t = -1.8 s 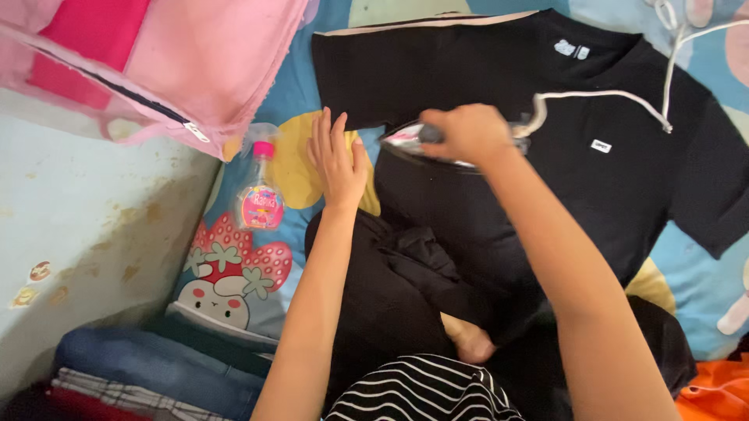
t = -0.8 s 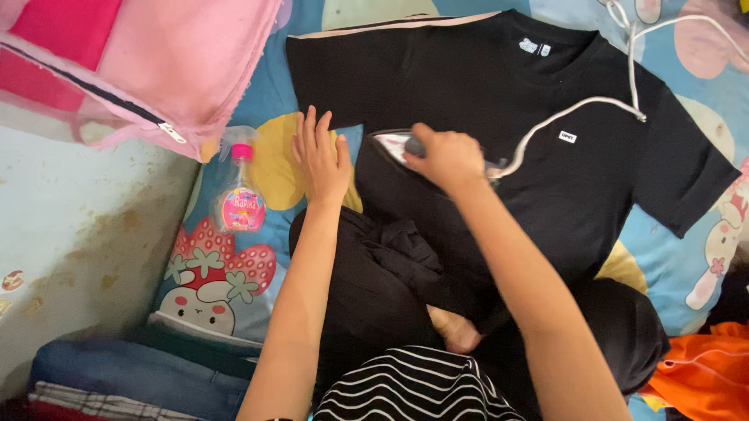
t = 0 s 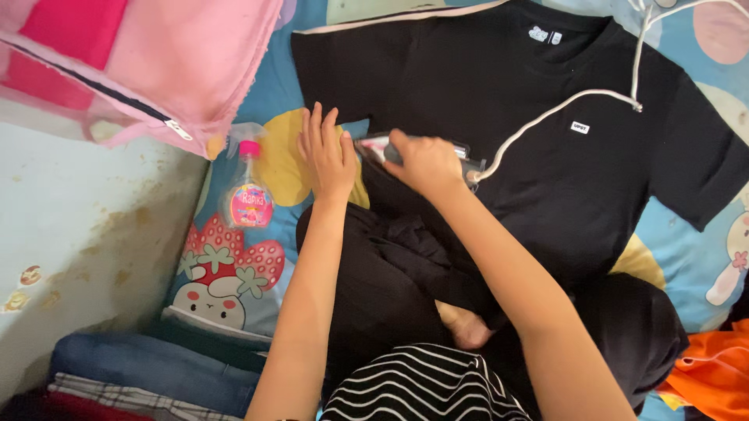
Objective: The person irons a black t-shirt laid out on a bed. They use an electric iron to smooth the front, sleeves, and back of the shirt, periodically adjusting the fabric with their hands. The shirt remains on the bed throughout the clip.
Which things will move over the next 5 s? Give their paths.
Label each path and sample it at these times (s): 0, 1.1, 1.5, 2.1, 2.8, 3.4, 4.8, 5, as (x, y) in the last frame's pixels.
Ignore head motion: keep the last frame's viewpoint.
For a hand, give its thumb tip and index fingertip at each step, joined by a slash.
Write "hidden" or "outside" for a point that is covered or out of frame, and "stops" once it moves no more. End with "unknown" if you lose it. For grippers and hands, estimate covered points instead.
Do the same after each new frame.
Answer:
electric iron: (415, 157) (467, 180) (483, 117) (511, 171) (516, 150) (510, 162) (542, 158) (526, 176)
left hand: (344, 134)/(333, 111) (395, 124)/(388, 93) (423, 149)/(417, 116) (421, 141)/(411, 108) (435, 148)/(429, 115) (434, 145)/(427, 112) (424, 163)/(420, 129) (422, 160)/(421, 130)
right hand: (383, 162)/(399, 145) (434, 185)/(449, 169) (464, 98)/(488, 87) (485, 166)/(503, 153) (494, 141)/(514, 130) (485, 157)/(506, 145) (519, 142)/(543, 135) (500, 172)/(520, 159)

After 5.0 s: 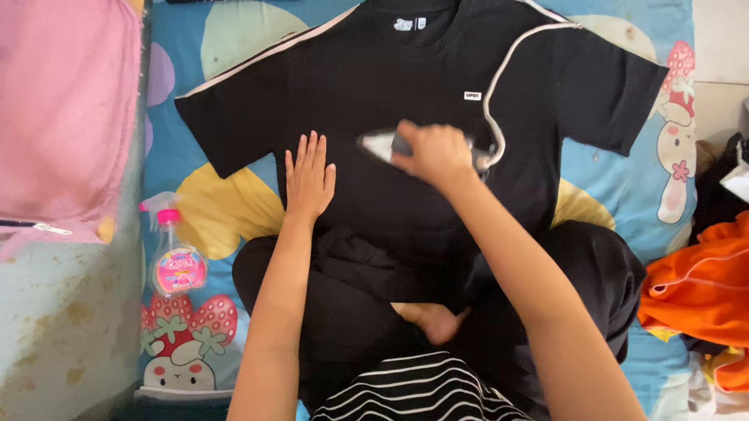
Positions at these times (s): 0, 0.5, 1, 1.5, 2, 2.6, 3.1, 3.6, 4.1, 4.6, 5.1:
electric iron: (419, 152) (441, 137) (449, 174) (529, 150) (492, 177) (538, 121) (455, 55) (466, 65) (488, 66) (515, 51) (588, 75)
left hand: (330, 165)/(321, 138) (336, 165)/(325, 137) (348, 161)/(340, 132) (406, 155)/(399, 122) (404, 153)/(397, 122) (400, 137)/(389, 108) (368, 95)/(354, 64) (366, 93)/(353, 62) (389, 94)/(376, 62) (409, 92)/(396, 57) (409, 95)/(401, 69)
right hand: (394, 156)/(408, 138) (416, 139)/(434, 122) (423, 184)/(436, 168) (516, 136)/(541, 129) (464, 179)/(482, 164) (521, 118)/(539, 97) (432, 75)/(437, 50) (443, 75)/(454, 51) (463, 73)/(480, 50) (487, 44)/(513, 25) (566, 62)/(597, 49)

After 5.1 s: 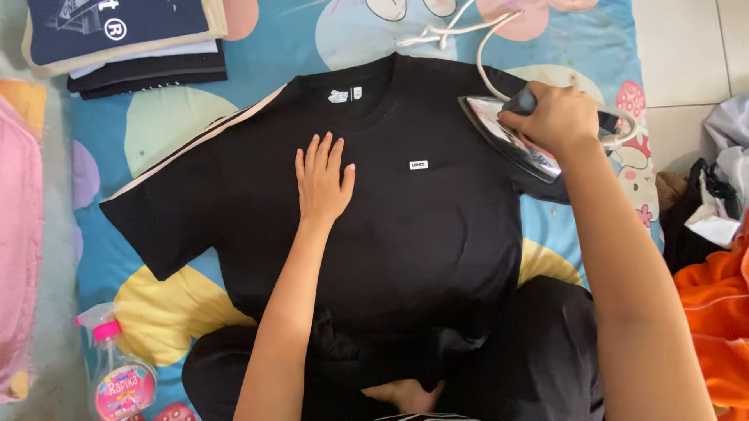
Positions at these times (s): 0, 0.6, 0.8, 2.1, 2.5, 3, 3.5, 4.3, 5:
electric iron: (521, 132) (452, 136) (456, 165) (477, 169) (478, 211) (492, 235) (473, 221) (447, 198) (475, 203)
left hand: (349, 165)/(338, 141) (411, 204)/(407, 172) (408, 205)/(401, 171) (412, 228)/(405, 196) (399, 230)/(392, 199) (394, 228)/(387, 200) (388, 229)/(376, 197) (377, 229)/(358, 199) (368, 230)/(352, 199)
right hand: (497, 122)/(525, 107) (435, 113)/(458, 89) (444, 138)/(463, 117) (475, 138)/(485, 119) (472, 195)/(479, 173) (486, 230)/(490, 207) (462, 213)/(473, 190) (428, 185)/(447, 175) (453, 197)/(476, 184)

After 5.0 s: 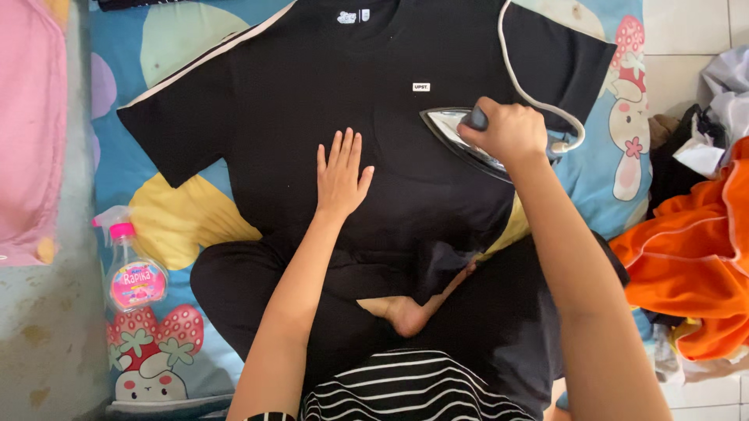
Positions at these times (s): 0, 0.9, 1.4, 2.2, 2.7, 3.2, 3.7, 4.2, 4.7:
electric iron: (477, 138) (489, 167) (467, 160) (390, 129) (422, 136) (450, 162) (433, 183) (485, 124) (436, 142)
left hand: (370, 166)/(356, 134) (368, 167)/(354, 136) (347, 168)/(326, 135) (301, 167)/(277, 139) (298, 166)/(274, 139) (302, 166)/(278, 139) (306, 166)/(289, 138) (311, 169)/(296, 140) (300, 163)/(269, 136)
right hand: (456, 131)/(480, 120) (465, 172)/(489, 158) (442, 167)/(461, 148) (366, 130)/(384, 111) (402, 123)/(429, 111) (429, 170)/(448, 147) (409, 193)/(426, 171) (471, 106)/(499, 100) (418, 132)/(444, 122)

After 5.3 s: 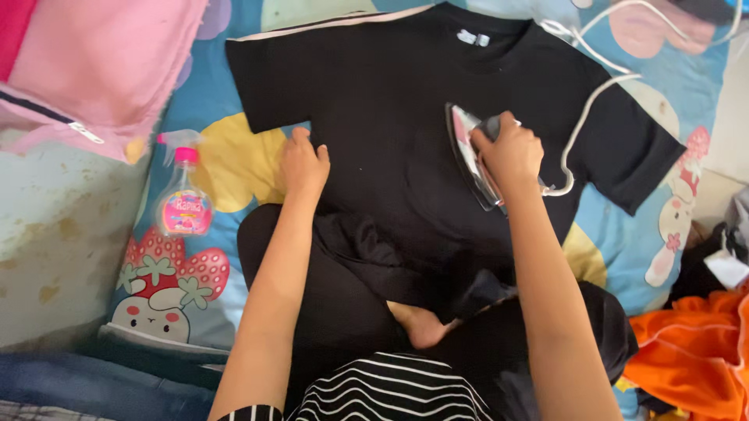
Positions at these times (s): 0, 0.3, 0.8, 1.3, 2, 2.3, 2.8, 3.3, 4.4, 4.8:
electric iron: (482, 154) (448, 129) (456, 182) (440, 168) (405, 145) (411, 192) (478, 150) (505, 213) (578, 204) (545, 214)
left hand: (322, 146)/(305, 133) (312, 139)/(307, 139) (309, 135)/(307, 136) (308, 134)/(304, 133) (318, 144)/(308, 137) (310, 142)/(304, 132) (342, 148)/(338, 133) (375, 173)/(371, 138) (415, 181)/(411, 149) (473, 182)/(473, 150)
right hand: (472, 132)/(499, 129) (432, 114)/(453, 103) (433, 182)/(459, 172) (419, 170)/(440, 153) (383, 143)/(406, 126) (384, 205)/(400, 186) (457, 138)/(480, 128) (484, 208)/(511, 201) (571, 183)/(597, 189) (536, 205)/(561, 203)

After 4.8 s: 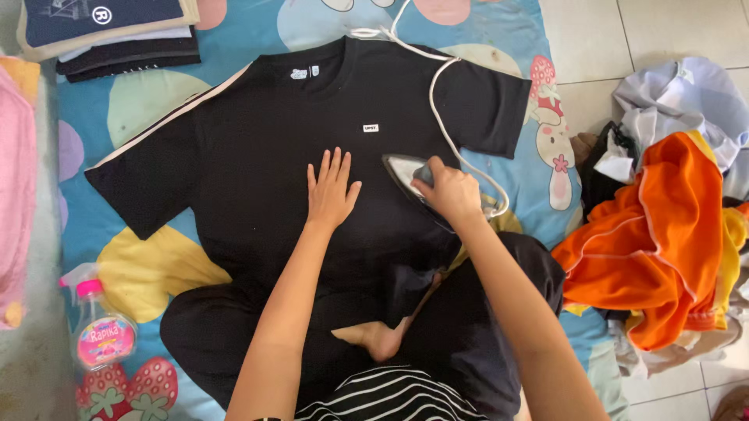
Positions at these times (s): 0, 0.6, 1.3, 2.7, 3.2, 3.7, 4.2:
electric iron: (425, 187) (411, 130) (390, 106) (491, 112) (506, 112) (478, 92) (496, 107)
left hand: (358, 183)/(346, 154) (365, 183)/(354, 154) (355, 176)/(344, 153) (362, 149)/(352, 122) (359, 149)/(348, 123) stops
right hand: (413, 182)/(435, 172) (401, 114)/(420, 96) (370, 112)/(382, 95) (474, 99)/(493, 84) (491, 97)/(513, 88) (460, 77)/(478, 70) (487, 91)/(494, 98)

